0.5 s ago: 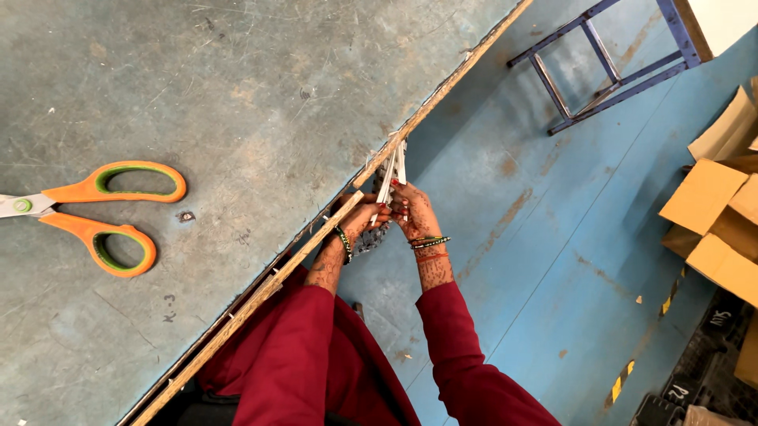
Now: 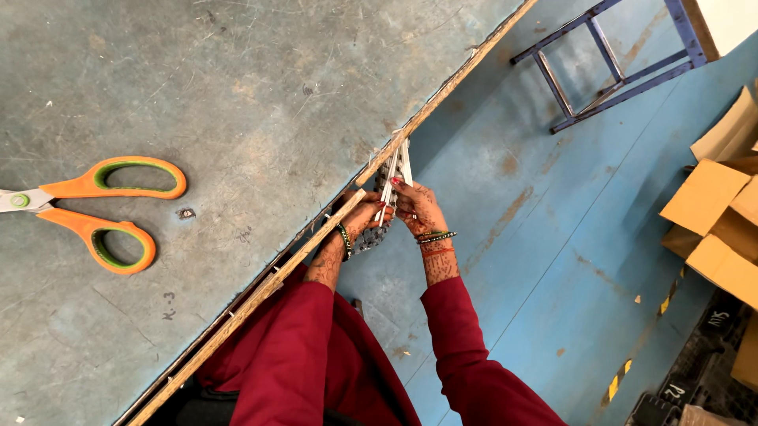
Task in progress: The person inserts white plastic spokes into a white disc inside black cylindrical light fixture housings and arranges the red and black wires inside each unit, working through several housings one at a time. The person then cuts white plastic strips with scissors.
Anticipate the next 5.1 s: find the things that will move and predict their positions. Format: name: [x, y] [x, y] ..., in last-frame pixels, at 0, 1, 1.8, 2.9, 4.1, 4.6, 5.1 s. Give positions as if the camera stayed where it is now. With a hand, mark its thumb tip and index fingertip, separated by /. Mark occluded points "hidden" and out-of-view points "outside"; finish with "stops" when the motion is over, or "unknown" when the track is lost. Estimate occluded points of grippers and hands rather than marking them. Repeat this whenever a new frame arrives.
pair of white plastic strips: [386, 189] [388, 190] [383, 188] [367, 211] [295, 320] [290, 311] [295, 311]
left hand: [389, 196]/[392, 191] [389, 199]/[382, 199] [393, 184]/[393, 186] [349, 257]/[353, 252] [235, 425]/[245, 412] [179, 382]/[214, 345] [229, 398]/[237, 380]
right hand: [394, 178]/[394, 181] [394, 180]/[399, 184] [388, 175]/[378, 172] [393, 129]/[385, 129] [343, 255]/[336, 259] [291, 349]/[246, 352] [272, 365]/[224, 365]

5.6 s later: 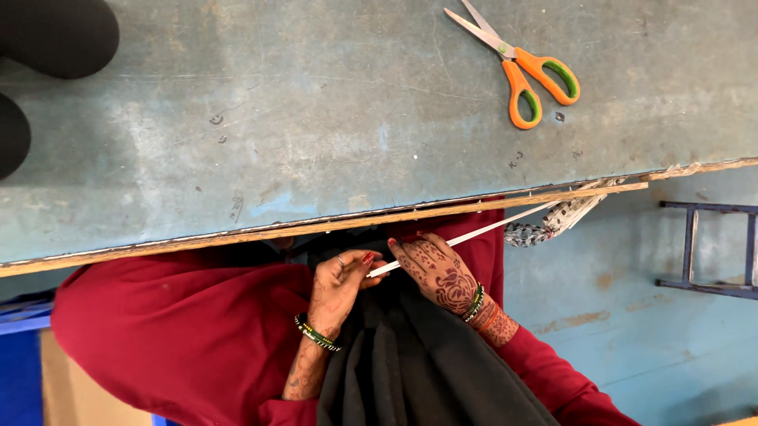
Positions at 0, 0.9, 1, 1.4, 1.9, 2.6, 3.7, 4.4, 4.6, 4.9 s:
orange-handled scissors: [514, 59] [514, 59] [514, 59] [514, 59] [514, 59] [514, 59] [514, 59] [520, 77] [545, 163] [533, 303]
pair of white plastic strips: [464, 238] [468, 236] [469, 242] [477, 244] [481, 242] [475, 242] [482, 239] [470, 236] [465, 240] [467, 245]
left hand: [368, 262]/[377, 255] [370, 275]/[384, 265] [368, 271]/[378, 262] [383, 277]/[384, 255] [384, 259]/[388, 248] [372, 267]/[388, 260] [391, 276]/[392, 269] [376, 276]/[389, 257] [378, 283]/[389, 260] [378, 291]/[389, 267]
right hand: [412, 269]/[391, 240] [419, 269]/[393, 244] [416, 272]/[395, 251] [421, 270]/[410, 257] [422, 265]/[403, 241] [419, 269]/[402, 249] [422, 272]/[410, 261] [531, 112]/[546, 98] [565, 208]/[573, 198] [526, 348]/[522, 339]

